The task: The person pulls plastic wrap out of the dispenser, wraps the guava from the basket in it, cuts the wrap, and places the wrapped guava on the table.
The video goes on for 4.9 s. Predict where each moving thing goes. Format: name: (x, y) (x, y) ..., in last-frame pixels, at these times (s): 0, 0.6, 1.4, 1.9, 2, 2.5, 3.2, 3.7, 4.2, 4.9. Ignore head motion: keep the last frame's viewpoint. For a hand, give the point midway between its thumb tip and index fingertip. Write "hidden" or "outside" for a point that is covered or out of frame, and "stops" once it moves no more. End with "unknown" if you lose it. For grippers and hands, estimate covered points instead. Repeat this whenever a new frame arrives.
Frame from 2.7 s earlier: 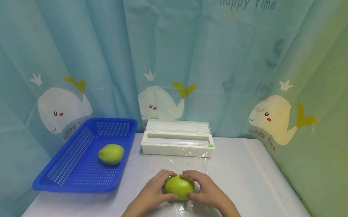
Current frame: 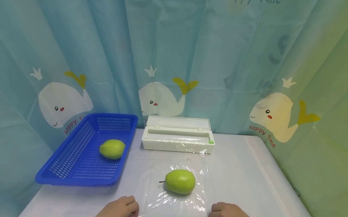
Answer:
green guava: (181, 181) (181, 181) (181, 181) (181, 181) (181, 181) (181, 181) (182, 180) (180, 177) (180, 175) (178, 174)
clear plastic wrap sheet: (176, 188) (175, 188) (176, 174) (176, 175) (176, 174) (176, 174) (175, 174) (175, 173) (175, 168) (174, 164)
left hand: outside (135, 208) (138, 183) (139, 177) (139, 177) (143, 175) (183, 192) (180, 182) (180, 178) (180, 176)
right hand: outside (211, 215) (210, 184) (207, 176) (207, 176) (203, 177) (203, 176) (207, 170) (187, 180) (183, 175)

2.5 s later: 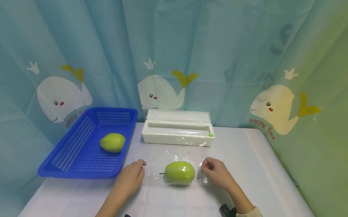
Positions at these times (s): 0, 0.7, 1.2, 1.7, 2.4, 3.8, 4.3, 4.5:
green guava: (180, 173) (181, 173) (180, 170) (180, 168) (178, 167) (179, 163) stops
clear plastic wrap sheet: (176, 168) (175, 167) (175, 166) (175, 162) (174, 158) (175, 156) stops
left hand: (143, 168) (183, 185) (180, 174) (180, 171) (180, 169) (180, 165) stops
right hand: (203, 170) (203, 169) (207, 163) (187, 173) (183, 169) (181, 164) stops

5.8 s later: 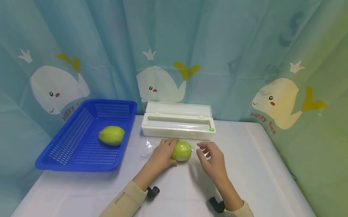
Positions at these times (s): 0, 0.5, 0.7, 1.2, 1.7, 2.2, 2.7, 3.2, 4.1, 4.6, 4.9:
left hand: (178, 152) (176, 152) (177, 153) (177, 152) (175, 148) (160, 154) (164, 147) (165, 143) (170, 149) (168, 145) (168, 145)
right hand: (195, 148) (191, 148) (191, 147) (201, 142) (178, 153) (180, 152) (180, 153) (180, 153) (180, 153) (178, 150) (178, 149)

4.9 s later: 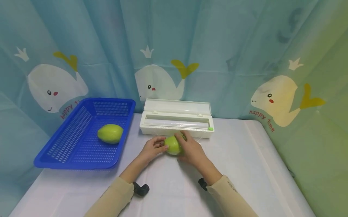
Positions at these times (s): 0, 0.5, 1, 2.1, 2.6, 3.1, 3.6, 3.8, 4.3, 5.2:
green guava: (175, 145) (175, 143) (175, 140) (176, 138) (175, 138) (178, 140) (177, 139) (177, 140) (173, 144) (173, 144)
clear plastic wrap sheet: (174, 140) (173, 139) (174, 138) (175, 135) (175, 136) (182, 139) (180, 138) (180, 138) (170, 139) (170, 139)
left hand: (167, 143) (164, 142) (172, 145) (174, 140) (166, 136) (177, 142) (175, 140) (175, 141) (146, 129) (146, 126)
right hand: (176, 147) (179, 143) (178, 142) (179, 138) (178, 138) (196, 141) (187, 141) (188, 140) (204, 136) (210, 127)

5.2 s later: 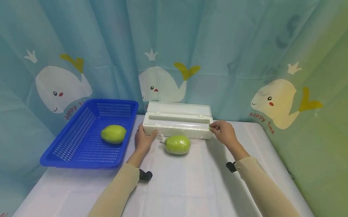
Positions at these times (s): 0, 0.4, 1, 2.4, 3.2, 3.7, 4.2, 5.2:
clear plastic wrap sheet: (177, 139) (177, 139) (177, 139) (177, 139) (177, 139) (177, 139) (178, 146) (185, 145)
small green cutter slider: (211, 127) (210, 128) (210, 128) hidden (146, 123) stops
left hand: (149, 127) (150, 124) (147, 123) (147, 124) (145, 127) (145, 128) (159, 150) (186, 146)
right hand: (211, 128) (210, 129) (209, 129) (152, 123) (156, 118) (191, 131) (192, 134) (195, 136)

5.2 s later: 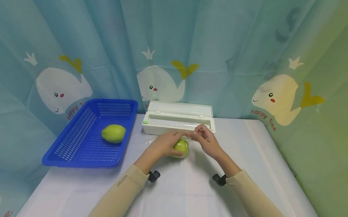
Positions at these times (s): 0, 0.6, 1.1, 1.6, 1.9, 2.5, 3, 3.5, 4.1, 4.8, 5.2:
clear plastic wrap sheet: (179, 145) (175, 144) (175, 144) (173, 143) (173, 144) (174, 144) (173, 146) (172, 148) (174, 149) (172, 146) (172, 145)
left hand: (185, 145) (181, 140) (179, 138) (180, 138) (180, 140) (181, 144) (179, 141) (178, 142) (177, 147) (165, 149) (166, 151)
right hand: (194, 135) (190, 150) (181, 156) (172, 176) (189, 154) (185, 141) (183, 144) (177, 154) (179, 147) stops

